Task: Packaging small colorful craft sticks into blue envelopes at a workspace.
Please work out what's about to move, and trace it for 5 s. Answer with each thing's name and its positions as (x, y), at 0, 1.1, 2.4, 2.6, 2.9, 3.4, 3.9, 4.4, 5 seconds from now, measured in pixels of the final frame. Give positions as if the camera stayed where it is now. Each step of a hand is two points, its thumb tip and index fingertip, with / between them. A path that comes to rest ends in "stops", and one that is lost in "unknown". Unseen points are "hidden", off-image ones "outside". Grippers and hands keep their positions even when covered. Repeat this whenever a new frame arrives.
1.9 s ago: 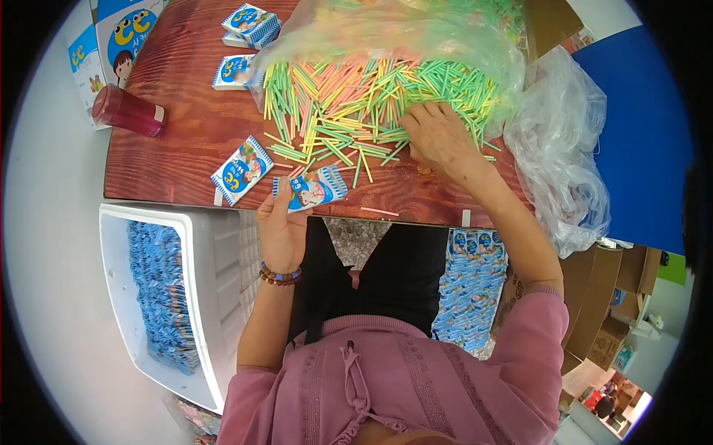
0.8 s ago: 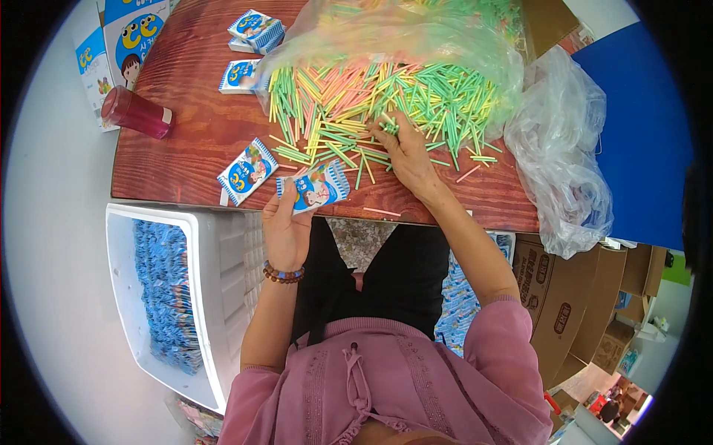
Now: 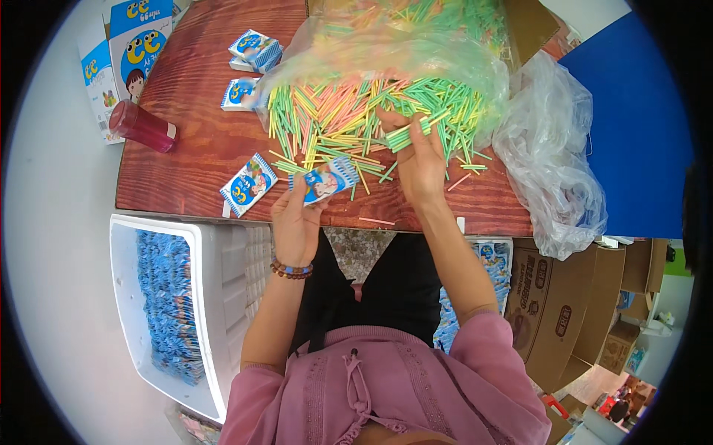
blue printed envelope: (325, 181) (336, 166) (274, 185) (275, 187) (279, 183) (300, 180) (299, 169) (318, 188) (306, 174)
few green and yellow sticks: hidden hidden (317, 166) (316, 167) (332, 140) (320, 153) hidden hidden hidden
left hand: (296, 179)/(311, 177) (314, 165)/(331, 156) (251, 191)/(261, 176) (251, 191)/(260, 174) (253, 190)/(263, 174) (274, 184)/(292, 170) (273, 178)/(291, 160) (259, 191)/(265, 167) (309, 180)/(308, 172)
right hand: (417, 121)/(407, 117) (357, 153)/(349, 121) (334, 178)/(334, 169) (328, 177)/(329, 174) (339, 156)/(336, 155) (312, 170)/(318, 156) (331, 165)/(333, 121) (347, 181)/(344, 176) (315, 172)/(311, 170)

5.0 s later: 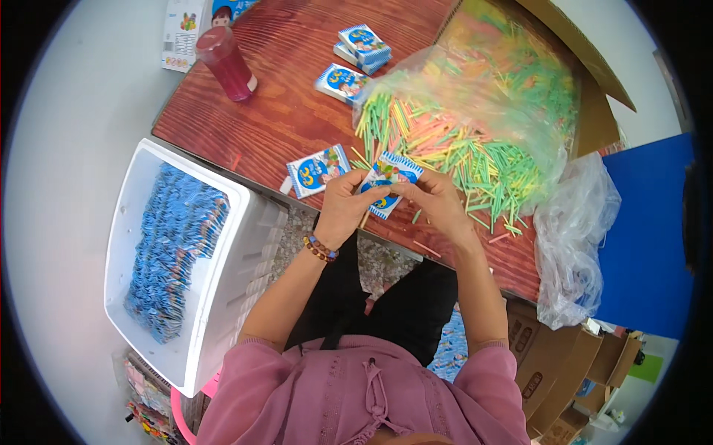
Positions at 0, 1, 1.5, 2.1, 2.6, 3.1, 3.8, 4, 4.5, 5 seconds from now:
blue printed envelope: (389, 184) (332, 95) stops
blue printed envelope: (319, 170) (319, 170) (315, 157) (382, 194) (382, 206) (381, 210) (364, 200) (351, 195) stops
left hand: (386, 189)/(384, 182) (310, 164)/(298, 150) (294, 150)/(286, 150) (360, 181)/(359, 167) (369, 197)/(375, 193) (360, 199)/(368, 195) (340, 192)/(353, 192) (322, 187)/(335, 186) stops
right hand: (397, 186)/(391, 182) (416, 194)/(409, 191) (411, 204)/(403, 202) (402, 193)/(401, 193) (401, 206)/(399, 208) (407, 208)/(405, 212) (424, 199)/(424, 183) (433, 170)/(435, 151) (430, 142)/(420, 131) (425, 142)/(420, 134)

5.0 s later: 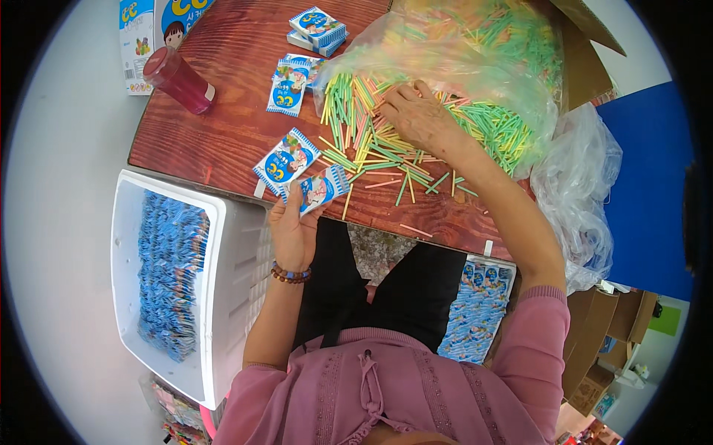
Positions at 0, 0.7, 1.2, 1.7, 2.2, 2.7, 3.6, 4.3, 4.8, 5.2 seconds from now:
blue printed envelope: (317, 189) (317, 190) (316, 190) (316, 191) (317, 189) (318, 189) (377, 181) (371, 172) (389, 156) (358, 161)
bunch of pink and yellow sticks: hidden (405, 105) (427, 127) (428, 139) (406, 151) (402, 158) (446, 162) hidden hidden hidden
left hand: (292, 186)/(306, 183) (290, 186)/(308, 184) (291, 187)/(306, 181) (287, 189)/(303, 179) (288, 186)/(305, 179) (290, 185)/(303, 178) (353, 173)/(373, 172) (344, 164)/(366, 155) (351, 162)/(369, 145) (347, 161)/(349, 153)
right hand: (397, 116)/(390, 109) (406, 117)/(401, 104) (412, 134)/(409, 119) (412, 140)/(413, 134) (408, 150)/(406, 144) (398, 158)/(401, 153) (464, 151)/(441, 134) (413, 154)/(381, 132) (396, 160)/(394, 146) (402, 144)/(396, 120)

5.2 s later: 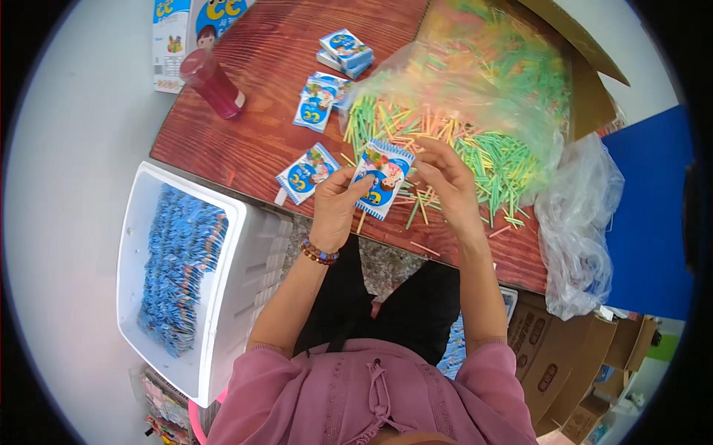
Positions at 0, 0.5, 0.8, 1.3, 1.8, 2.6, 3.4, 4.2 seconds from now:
blue printed envelope: (380, 179) (318, 108) stops
blue printed envelope: (308, 172) (308, 172) (308, 172) (311, 166) (368, 199) (378, 217) (369, 220) (343, 212)
left hand: (369, 179)/(371, 171) (311, 105)/(299, 104) (295, 133)/(283, 125) (296, 169)/(287, 171) (344, 188)/(337, 177) (359, 213)/(363, 207) (340, 207)/(350, 209) (319, 202)/(331, 204)
right hand: (421, 166)/(417, 144) (408, 200)/(400, 194) (418, 202)/(409, 195) (413, 209)/(404, 202) (386, 196)/(381, 192) (398, 217)/(396, 214) (397, 236)/(398, 215) (416, 158)/(415, 149)

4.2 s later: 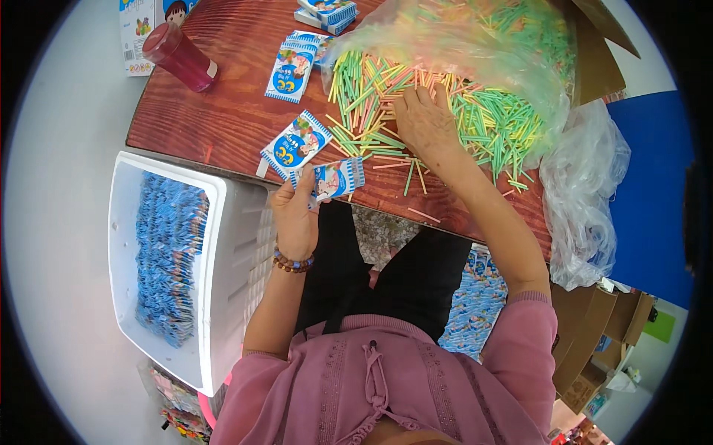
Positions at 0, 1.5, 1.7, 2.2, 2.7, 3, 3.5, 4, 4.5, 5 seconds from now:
blue printed envelope: (329, 180) (343, 171) (373, 166) (388, 164) (382, 162) (373, 158) (396, 151) (372, 144) (281, 84) (289, 80)
bunch of mostly yellow sticks: hidden (470, 137) (475, 137) (479, 143) (435, 156) hidden hidden hidden hidden hidden
left hand: (303, 171)/(316, 172) (316, 162)/(330, 164) (346, 156)/(363, 157) (364, 155)/(378, 160) (357, 152)/(374, 148) (350, 151)/(369, 142) (354, 149)/(372, 139) (373, 152)/(371, 140) (255, 98)/(250, 88) (294, 148)/(279, 141)
right hand: (407, 116)/(406, 106) (451, 135)/(443, 132) (488, 133)/(474, 125) (486, 142)/(478, 128) (432, 153)/(423, 138) (404, 165)/(388, 123) (411, 144)/(403, 137) (388, 131)/(390, 138) (290, 71)/(299, 83) (333, 80)/(332, 79)

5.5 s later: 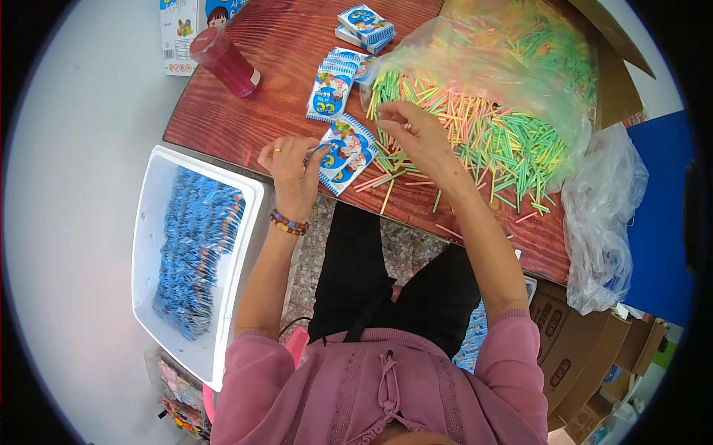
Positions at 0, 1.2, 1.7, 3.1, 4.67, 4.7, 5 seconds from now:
blue printed envelope: (342, 146) (391, 196) (386, 203) (368, 194) stops
left hand: (326, 151)/(318, 147) (382, 193)/(385, 184) (367, 192)/(373, 190) (343, 184)/(356, 183) (348, 188)/(356, 185) stops
right hand: (384, 122)/(383, 114) (413, 201)/(410, 195) (432, 207)/(437, 195) (457, 201)/(461, 193) (458, 139)/(450, 124) (458, 139)/(449, 123) (456, 131)/(453, 118)

